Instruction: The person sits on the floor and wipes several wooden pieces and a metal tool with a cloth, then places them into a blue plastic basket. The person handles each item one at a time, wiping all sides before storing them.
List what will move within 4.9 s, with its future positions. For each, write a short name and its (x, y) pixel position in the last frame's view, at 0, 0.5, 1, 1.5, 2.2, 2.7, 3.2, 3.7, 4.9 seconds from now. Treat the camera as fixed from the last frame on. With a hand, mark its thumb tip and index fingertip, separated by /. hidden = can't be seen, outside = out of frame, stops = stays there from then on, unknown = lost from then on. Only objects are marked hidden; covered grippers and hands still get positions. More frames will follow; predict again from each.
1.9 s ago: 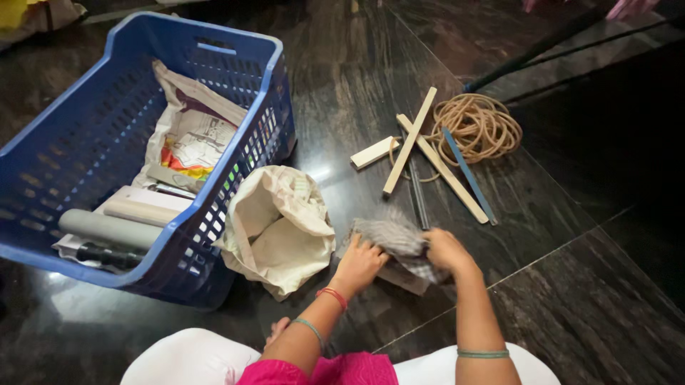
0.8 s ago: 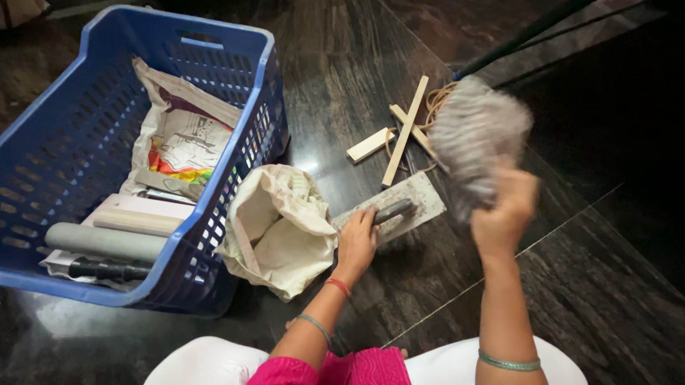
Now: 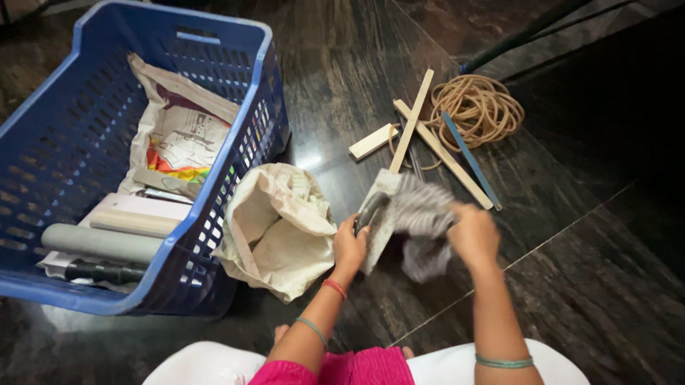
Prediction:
checkered cloth: (423, 219) (401, 224) (407, 180) (510, 159) (404, 192) (516, 187) (450, 213) (431, 201) (436, 204)
metal plastering trowel: (377, 217) (379, 204) (368, 205) (368, 206) (352, 206) (374, 210) (370, 210) (379, 217) (395, 222)
left hand: (368, 228)/(357, 214) (370, 229)/(361, 215) (373, 230)/(362, 219) (372, 226)/(361, 218) (365, 224)/(368, 217) (368, 224)/(368, 217) (355, 221)/(365, 212) (360, 224)/(371, 218) (376, 221)/(383, 214)
right hand: (461, 230)/(450, 208) (419, 243)/(403, 235) (415, 222)/(408, 212) (492, 197)/(520, 184) (409, 234)/(406, 219) (521, 213)/(530, 193) (479, 219)/(469, 196) (456, 226)/(446, 204) (418, 216)/(423, 208)

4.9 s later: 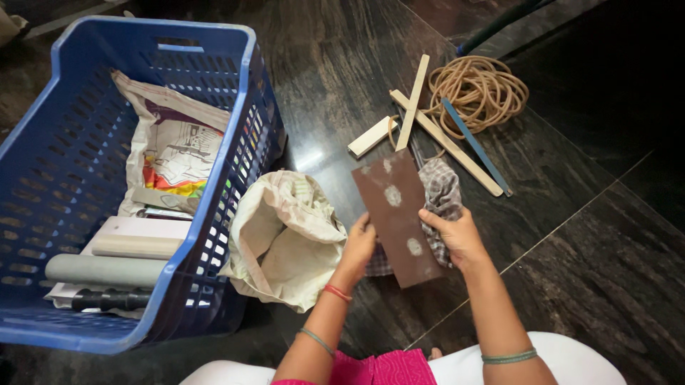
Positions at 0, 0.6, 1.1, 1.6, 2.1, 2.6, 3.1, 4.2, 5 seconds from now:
checkered cloth: (439, 198) (391, 199) (421, 175) (409, 195) (389, 215) (434, 195) (392, 205) (413, 229) (424, 247)
metal plastering trowel: (398, 219) (367, 222) (369, 223) (374, 224) (351, 214) (374, 228) (369, 234) stops
left hand: (378, 219)/(385, 212) (366, 218)/(353, 206) (362, 218)/(341, 205) (352, 222)/(351, 201) (364, 225)/(363, 204) (357, 229)/(354, 199) (368, 228)/(365, 206) (329, 215)/(371, 194) (338, 215)/(378, 205)
right hand: (421, 212)/(425, 203) (418, 238)/(409, 214) (410, 225)/(416, 195) (427, 223)/(416, 195) (405, 256)/(381, 228) (456, 207)/(456, 181) (412, 245)/(402, 224) (400, 248)/(402, 225) (451, 236)/(436, 208)

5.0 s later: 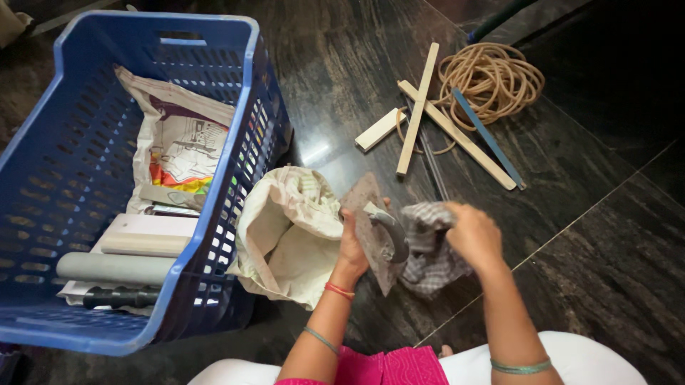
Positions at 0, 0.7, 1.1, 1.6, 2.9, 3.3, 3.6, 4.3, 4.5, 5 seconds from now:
checkered cloth: (431, 246) (392, 228) (465, 208) (430, 254) (442, 249) stops
metal plastering trowel: (376, 232) (352, 212) (362, 227) (362, 225) (360, 219) (381, 222) (417, 207) (330, 263) (322, 275) (345, 235)
cream cloth bag: (289, 235) (289, 235) (289, 235) (289, 235) (289, 235) (289, 235) (289, 235) (289, 235) (295, 246) (319, 240)
left hand: (343, 210)/(384, 199) (333, 208)/(377, 205) (314, 211)/(347, 192) (311, 209)/(347, 192) (301, 212)/(335, 179) (342, 189)/(347, 186) (338, 195)/(316, 171) (247, 209)/(239, 205) (263, 215)/(259, 198) (292, 233)/(261, 203)
right hand: (460, 231)/(445, 203) (410, 268)/(384, 247) (494, 220)/(495, 181) (458, 237)/(442, 214) (409, 231)/(424, 188) (403, 227)/(409, 217) (439, 203)/(435, 205) (352, 253)/(354, 257) (344, 262)/(347, 267) (358, 219)/(376, 218)

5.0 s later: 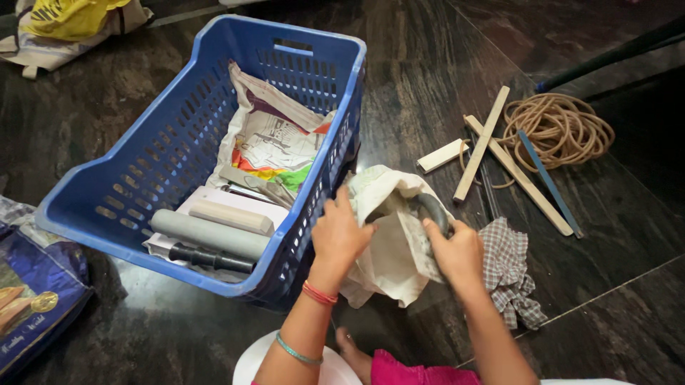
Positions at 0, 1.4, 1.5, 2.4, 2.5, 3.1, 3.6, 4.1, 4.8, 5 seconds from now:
metal plastering trowel: (425, 230) (414, 218) (413, 225) (387, 220) (385, 224) (363, 218) (376, 213) hidden hidden hidden
cream cloth bag: (387, 235) (386, 241) (387, 245) (394, 242) (396, 241) (377, 234) (394, 222) (397, 228) (401, 244) (400, 236)
left hand: (368, 222)/(346, 190) (355, 220)/(365, 210) (357, 236)/(373, 226) (357, 195)/(362, 184) (366, 199)/(373, 191) (327, 181)/(334, 170) (325, 184)/(326, 169) (355, 188)/(355, 178) (350, 214)/(364, 209) (347, 200)/(355, 187)
right hand: (428, 223)/(442, 227) (412, 215)/(434, 213) (410, 220)/(429, 216) (380, 208)/(391, 205) (386, 203)/(392, 200) (417, 231)/(431, 228) (437, 195)/(435, 195) (437, 203)/(455, 180) (342, 228)/(345, 210) (350, 236)/(354, 220)

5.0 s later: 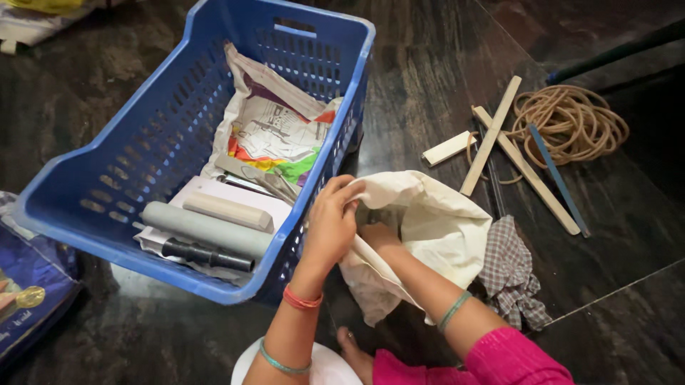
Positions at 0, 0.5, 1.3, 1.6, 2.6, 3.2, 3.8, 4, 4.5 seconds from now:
metal plastering trowel: hidden hidden (381, 222) (373, 213) (365, 218) hidden hidden hidden hidden
cream cloth bag: (409, 241) (398, 244) (400, 222) (394, 221) (379, 246) (410, 213) (397, 208) (387, 201) (390, 200)
left hand: (354, 203)/(363, 189) (357, 228)/(343, 174) (349, 207)/(333, 157) (348, 208)/(325, 161) (381, 272)/(374, 262) (376, 214)/(387, 200) (367, 205)/(364, 196) (396, 236)/(379, 195) (376, 230)/(376, 203)
right hand: (353, 236)/(357, 219) (381, 223)/(383, 214) (442, 223)/(455, 194) (431, 225)/(462, 196) (430, 214)/(454, 193) (511, 161)/(509, 168) (450, 212)/(475, 185) (398, 213)/(396, 198) (426, 184)/(425, 173)

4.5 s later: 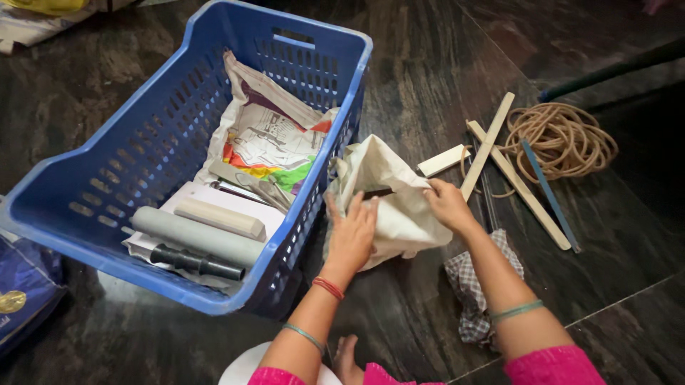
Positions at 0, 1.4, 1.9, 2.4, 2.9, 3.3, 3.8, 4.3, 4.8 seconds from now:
metal plastering trowel: hidden hidden (361, 214) (366, 210) (371, 206) (375, 209) (381, 212) (375, 217) (377, 210)
cream cloth bag: (387, 205) (383, 200) (373, 212) (376, 218) (384, 216) (385, 218) (390, 228) (390, 230) (396, 214)
left hand: (373, 235)/(374, 208) (361, 217)/(364, 210) (402, 254)/(370, 258) (352, 233)/(340, 199) (344, 218)/(338, 187) (347, 226)/(345, 188) (351, 231)/(351, 193) (350, 231)/(349, 195) (337, 218)/(335, 188)
right hand: (424, 190)/(423, 180) (427, 190)/(424, 176) (383, 205)/(380, 189) (419, 195)/(419, 189) (388, 231)/(380, 210) (364, 211)/(354, 189) (386, 229)/(374, 222) (388, 234)/(376, 225) (455, 205)/(440, 171)

